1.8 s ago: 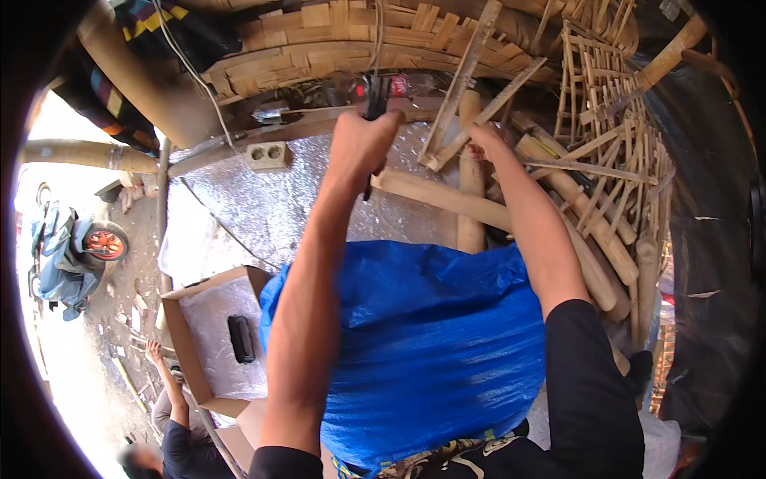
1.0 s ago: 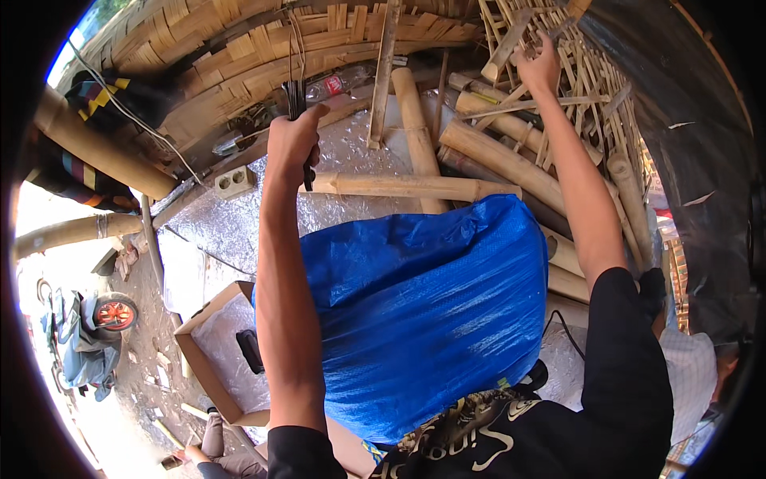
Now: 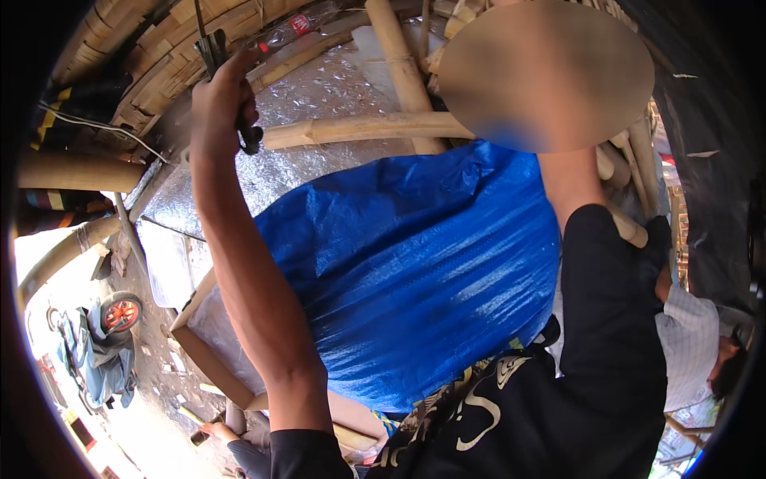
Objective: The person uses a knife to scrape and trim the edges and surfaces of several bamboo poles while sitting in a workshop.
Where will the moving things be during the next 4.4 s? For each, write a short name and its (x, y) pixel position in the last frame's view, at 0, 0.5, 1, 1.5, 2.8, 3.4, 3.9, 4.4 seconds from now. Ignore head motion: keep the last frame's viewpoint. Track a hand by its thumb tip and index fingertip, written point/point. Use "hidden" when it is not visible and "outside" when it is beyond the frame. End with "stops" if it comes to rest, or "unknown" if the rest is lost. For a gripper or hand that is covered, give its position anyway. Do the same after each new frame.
black multi-tool knife: (219, 66) (179, 97) (210, 92) (204, 130) (118, 152) (159, 41) (153, 4) outside
thick greenish bamboo tube: (620, 222) (620, 222) (589, 199) hidden hidden (88, 99) outside hidden
left hand: (247, 54)/(240, 81) (202, 82)/(210, 101) (232, 66)/(224, 105) (207, 75)/(213, 104) (130, 79)/(166, 178) (216, 3)/(205, 110) outside/(173, 74) outside/(136, 21)
right hand: outside (403, 94)/(406, 79) (578, 202)/(587, 169) unknown

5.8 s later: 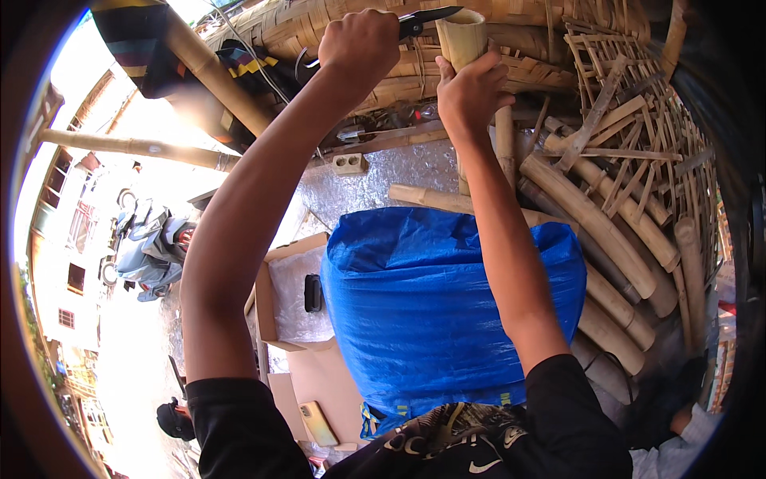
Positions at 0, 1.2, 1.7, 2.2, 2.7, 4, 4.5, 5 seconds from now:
black multi-tool knife: (395, 29) (371, 40) (386, 44) (409, 50) (411, 58) (407, 90) (410, 103) (414, 105)
thick greenish bamboo tube: (464, 84) (443, 114) (458, 107) (467, 115) (471, 116) (455, 134) (462, 135) (467, 124)
tan bamboo stick with a node: (461, 205) (569, 168) (564, 39) (561, 83) (544, 128) (525, 149) (495, 136) (485, 122)
left hand: (384, 38)/(378, 35) (375, 37)/(377, 36) (393, 39)/(394, 44) (418, 45)/(419, 51) (422, 56)/(423, 61) (420, 84)/(422, 83) (411, 120)/(409, 102) (400, 149)/(404, 97)
right hand: (439, 62)/(494, 46) (623, 200)/(632, 165) (601, 60)/(614, 71) (568, 102)/(588, 122) (522, 109)/(555, 130) (498, 116)/(535, 127) (485, 155)/(517, 164) (481, 161)/(497, 172)

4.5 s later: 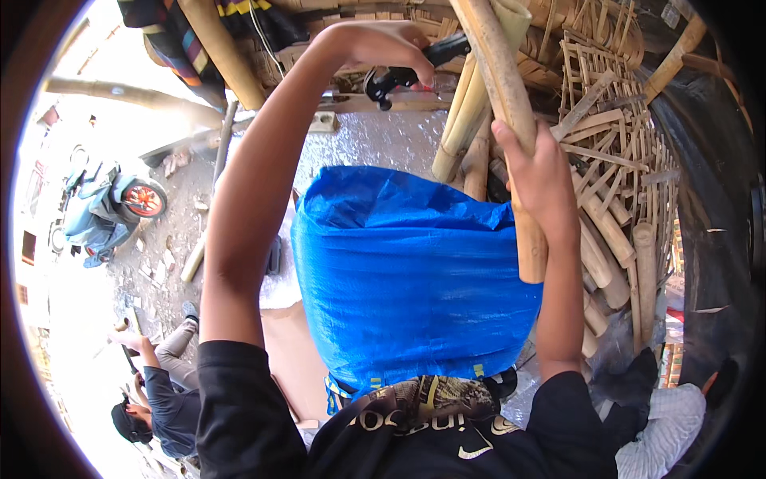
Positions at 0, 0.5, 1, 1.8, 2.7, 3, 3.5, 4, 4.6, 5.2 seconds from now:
black multi-tool knife: (425, 60) (434, 62) (421, 61) (402, 53) (427, 71) (431, 75) (428, 98) (428, 109) (447, 120) (416, 131)
thick greenish bamboo tube: (470, 102) (494, 86) (421, 100) (410, 82) (419, 102) (422, 109) (431, 117) (441, 116) (467, 123) (479, 158)
tan bamboo stick with a node: (512, 108) (509, 93) (534, 134) (640, 78) (555, 100) (542, 128) (504, 141) (500, 153) (555, 143) (556, 152)
left hand: (426, 75)/(420, 60) (414, 100)/(420, 53) (431, 72)/(400, 54) (428, 60)/(413, 50) (425, 81)/(403, 72) (420, 87)/(400, 87) (434, 99)/(416, 92) (424, 115)/(409, 106) (431, 123)/(418, 111) (404, 135)/(389, 124)
right hand: (499, 123)/(517, 140) (500, 127)/(501, 142) (602, 224)/(535, 150) (638, 247)/(692, 156) (560, 186)/(594, 111) (547, 188)/(566, 125) (532, 200)/(554, 143) (519, 206)/(538, 153) (539, 188)/(568, 137) (526, 193)/(559, 156)

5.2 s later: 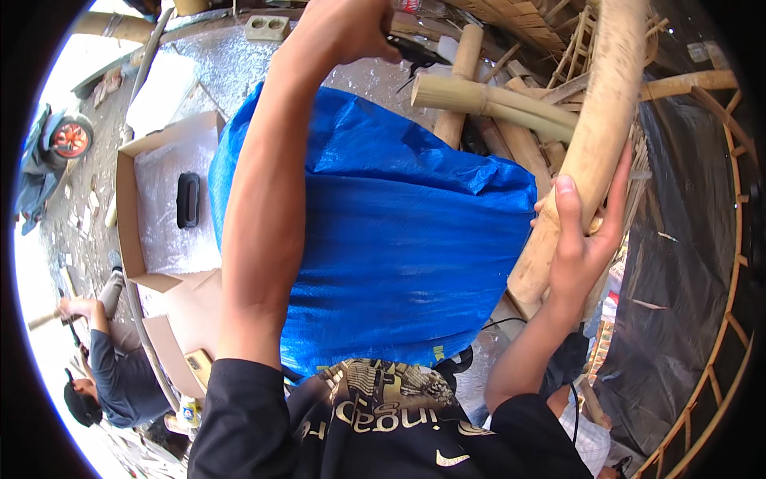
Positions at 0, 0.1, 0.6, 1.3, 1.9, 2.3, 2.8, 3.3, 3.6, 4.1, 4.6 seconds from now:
black multi-tool knife: (407, 50) (412, 52) (403, 66) (403, 54) outside outside outside outside outside (408, 55) (421, 40)
thick greenish bamboo tube: (509, 108) (509, 108) (509, 108) (509, 108) (619, 44) (530, 109) (643, 67) (596, 22) (563, 87) (565, 110) (555, 60)
tan bamboo stick with a node: (598, 138) (599, 138) (577, 188) (588, 199) stops
left hand: (389, 53)/(371, 35) (395, 53)/(376, 34) (391, 68)/(381, 49) (394, 54)/(376, 37) outside outside outside outside outside (388, 60)/(386, 38) (408, 48)/(402, 29)
right hand: (557, 176)/(597, 142) (550, 177)/(571, 161) (546, 212)/(555, 214) (527, 189)/(553, 159) (519, 94)/(551, 72) (502, 99)/(529, 82) (515, 78)/(547, 65) (555, 59)/(515, 55) (536, 80)/(469, 85) (553, 94)/(511, 113) (562, 67)/(534, 75)

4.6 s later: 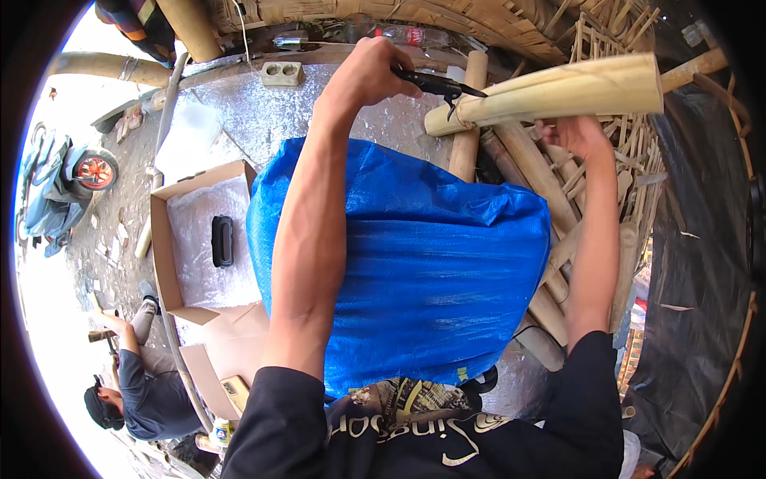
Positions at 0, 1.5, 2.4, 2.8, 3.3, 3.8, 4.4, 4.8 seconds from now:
black multi-tool knife: (425, 83) (430, 112) (420, 118) (430, 124) (416, 130) (413, 130) (430, 91) (413, 85)
thick greenish bamboo tube: (545, 96) (507, 93) (485, 96) (486, 90) (486, 89) (493, 75) (520, 48) (467, 41)
tan bamboo stick with a node: (563, 251) (563, 251) (563, 251) (596, 220) (597, 231) (584, 151) (536, 88) (540, 79)
left hand: (414, 93)/(407, 73) (419, 125)/(410, 115) (424, 141)/(400, 135) (431, 148)/(402, 147) (411, 144)/(394, 152) (402, 140)/(387, 143) (418, 106)/(402, 108) (412, 104)/(394, 98)
right hand: (561, 87)/(536, 99) (427, 137)/(445, 130) (444, 144)/(436, 143) (560, 238)/(590, 251) (548, 265)/(561, 275) (536, 171)/(525, 154) (498, 93)/(491, 83) (487, 84)/(479, 82)

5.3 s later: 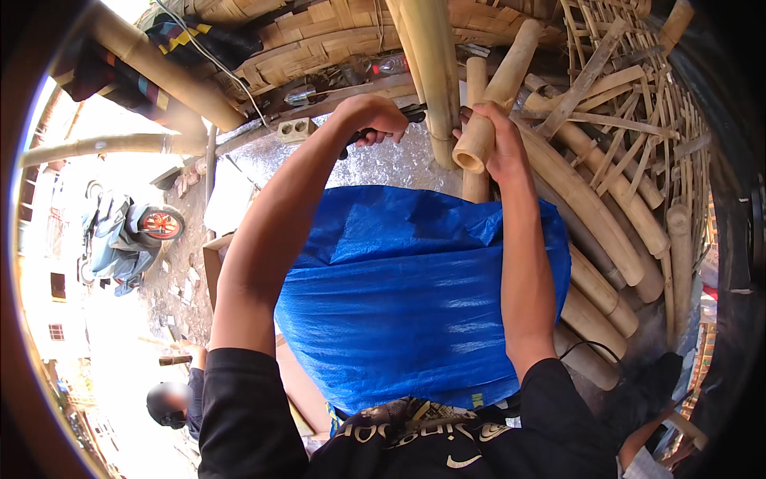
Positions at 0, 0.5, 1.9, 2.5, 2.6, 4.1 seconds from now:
black multi-tool knife: (395, 120) (409, 138) (412, 125) (400, 122) (398, 122) (411, 119)
thick greenish bamboo tube: (431, 60) (431, 63) (463, 71) (421, 73) (421, 74) (437, 58)
tan bamboo stick with a node: (500, 93) (514, 89) (478, 99) (488, 99) (486, 99) (395, 123)
left hand: (397, 138)/(383, 136) (406, 157)/(396, 161) (407, 143)/(395, 149) (398, 140)/(390, 146) (398, 139)/(390, 147) (405, 134)/(400, 142)
right hand: (478, 105)/(472, 108) (482, 110)/(481, 103) (478, 120)/(472, 108) (471, 126)/(476, 108) (471, 125)/(478, 107) (437, 148)/(460, 133)

